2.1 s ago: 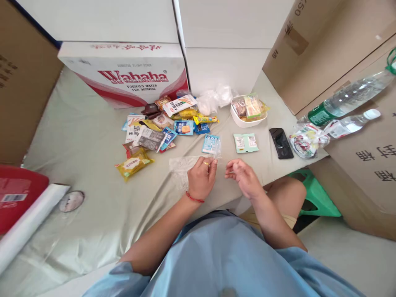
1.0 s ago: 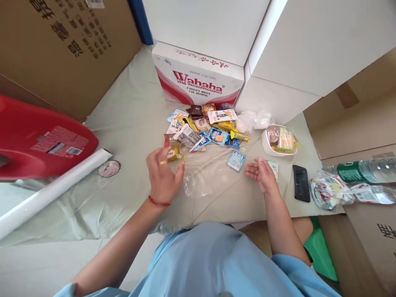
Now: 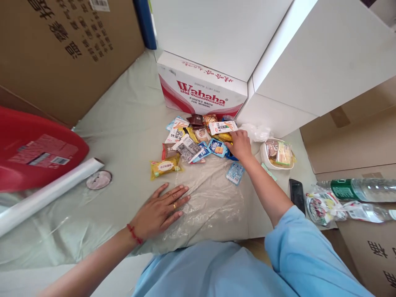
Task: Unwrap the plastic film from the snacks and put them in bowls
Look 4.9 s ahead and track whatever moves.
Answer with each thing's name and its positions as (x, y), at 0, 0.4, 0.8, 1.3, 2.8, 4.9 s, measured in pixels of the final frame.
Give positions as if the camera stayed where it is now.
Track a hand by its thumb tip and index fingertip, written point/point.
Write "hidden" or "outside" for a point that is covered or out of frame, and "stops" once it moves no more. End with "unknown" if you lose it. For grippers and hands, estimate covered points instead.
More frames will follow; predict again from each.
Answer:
clear plastic film sheet: (204, 206) (204, 206) (204, 206) (204, 206) (204, 206) (199, 194)
yellow wrapped cake: (226, 137) (242, 154) (217, 193) (215, 192) (222, 201) (206, 194)
left hand: (181, 214)/(192, 198) (182, 213)/(193, 195) (177, 216)/(190, 193) (186, 208)/(191, 190) (183, 207)/(188, 192) unknown
right hand: (227, 141)/(230, 133) (244, 160)/(241, 156) (222, 186)/(221, 176) (218, 199)/(212, 186) (230, 208)/(225, 197) (231, 182)/(239, 190)

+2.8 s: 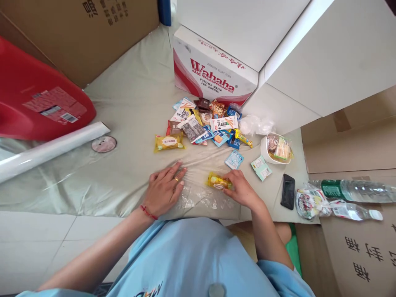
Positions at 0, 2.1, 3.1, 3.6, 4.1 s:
clear plastic film sheet: (201, 191) (198, 171) (201, 170) (202, 172) (199, 170)
yellow wrapped cake: (218, 182) (204, 173) (204, 173) (203, 173) (201, 171)
right hand: (225, 189)/(222, 180) (230, 167)/(235, 176) (231, 156)/(231, 154) (209, 172)/(201, 168) (204, 183)/(193, 177)

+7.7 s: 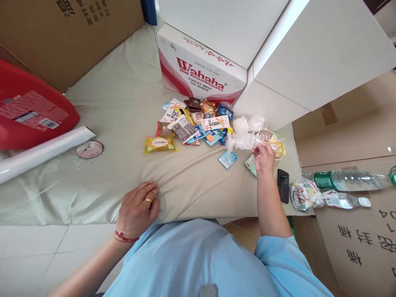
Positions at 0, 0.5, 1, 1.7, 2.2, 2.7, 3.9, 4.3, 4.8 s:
clear plastic film sheet: (246, 141) (241, 157) (252, 177) (228, 178) (221, 175) (227, 174) (234, 178) (243, 182) (227, 184)
small crumpled wad of plastic film: (231, 144) (214, 153) stops
left hand: (155, 198)/(160, 192) (224, 189)/(218, 168) (220, 169)/(216, 149) (223, 180)/(219, 185) (217, 170)/(212, 172) (213, 162)/(208, 164) (224, 187)/(218, 185) (216, 170)/(213, 170) (214, 182)/(210, 180)
right hand: (263, 143)/(266, 148) (251, 170)/(252, 172) (266, 188)/(267, 188) (241, 184)/(237, 180) (247, 188)/(244, 190) (251, 188)/(250, 190) (253, 193)/(254, 192) (274, 210)/(274, 211) (243, 194)/(247, 182)

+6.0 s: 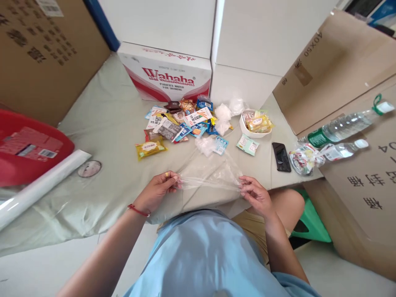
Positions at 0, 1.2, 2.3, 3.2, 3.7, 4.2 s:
clear plastic film sheet: (210, 173) (192, 181) stops
gray and white snack packet: (167, 129) (167, 129) (167, 130) (209, 146) (219, 168) (195, 168)
left hand: (182, 177)/(178, 181) (157, 184)/(153, 168) (187, 180)/(190, 168) (184, 157)/(180, 148) (173, 172)/(175, 160) (176, 173)/(175, 159)
right hand: (242, 193)/(241, 194) (231, 168)/(230, 165) (173, 133)/(178, 127) (215, 144)/(216, 143) (226, 163)/(225, 164) (198, 161)/(194, 153)

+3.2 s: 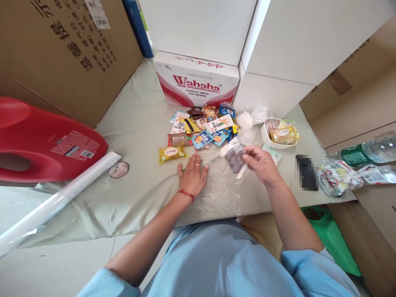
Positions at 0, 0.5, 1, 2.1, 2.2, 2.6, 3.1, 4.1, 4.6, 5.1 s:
gray and white snack packet: (235, 158) (239, 179) (216, 177) (218, 176) (218, 176) (218, 176) (218, 176) (212, 179) (199, 179) (199, 177)
mint green snack packet: (273, 155) (273, 155) (273, 155) (280, 163) (287, 163) (289, 139) (217, 178) (220, 179) (205, 179) (214, 176)
small crumpled wad of plastic film: (247, 162) (247, 162) (247, 162) (268, 158) (272, 164) (287, 159) stops
left hand: (206, 165)/(201, 155) (194, 179)/(196, 166) (196, 181)/(196, 165) (198, 182)/(194, 164) (198, 182)/(194, 164) (198, 182)/(195, 165) (198, 181)/(195, 164) (195, 198)/(189, 169) (194, 198)/(188, 169) (169, 215)/(190, 195)
right hand: (242, 156)/(241, 154) (247, 175)/(245, 176) (219, 171)/(216, 162) (283, 163)/(277, 160) (293, 162)/(288, 158) (296, 143)/(291, 138) (216, 178)/(213, 163) (221, 188)/(215, 169) (209, 185)/(201, 168) (231, 220)/(226, 205)

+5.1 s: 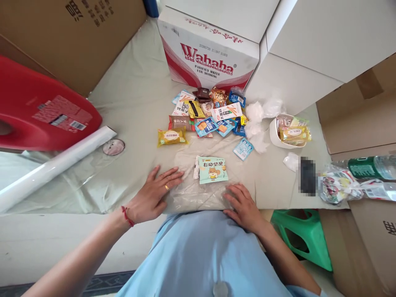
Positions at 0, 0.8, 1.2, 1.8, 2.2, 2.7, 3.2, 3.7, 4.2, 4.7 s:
clear plastic film sheet: (204, 183) (208, 167) (217, 166) (209, 166) (210, 165) (210, 165) (209, 168) (211, 165) (211, 168) (200, 162)
gray and white snack packet: (197, 168) (197, 168) (200, 161) (201, 159) (199, 162) (199, 160) (195, 165) (198, 160) (200, 162) (197, 160)
mint green snack packet: (213, 170) (213, 170) (216, 166) (211, 167) (211, 166) (212, 166) (213, 168) (215, 165) (217, 171) (205, 166)
left hand: (163, 200)/(186, 183) (177, 158)/(171, 154) (205, 173)/(213, 166) (203, 168)/(204, 172) (189, 159)/(194, 155) (196, 156)/(193, 159) (187, 158)/(182, 161) (217, 175)/(219, 167) (212, 181)/(221, 170) (207, 183)/(212, 180)
right hand: (225, 213)/(222, 198) (234, 154)/(233, 151) (213, 150)/(214, 145) (212, 172)/(201, 165) (210, 180)/(196, 175) (208, 180)/(196, 174) (206, 183)/(199, 172) (220, 183)/(214, 184) (231, 175)/(230, 173) (201, 158)/(200, 161)

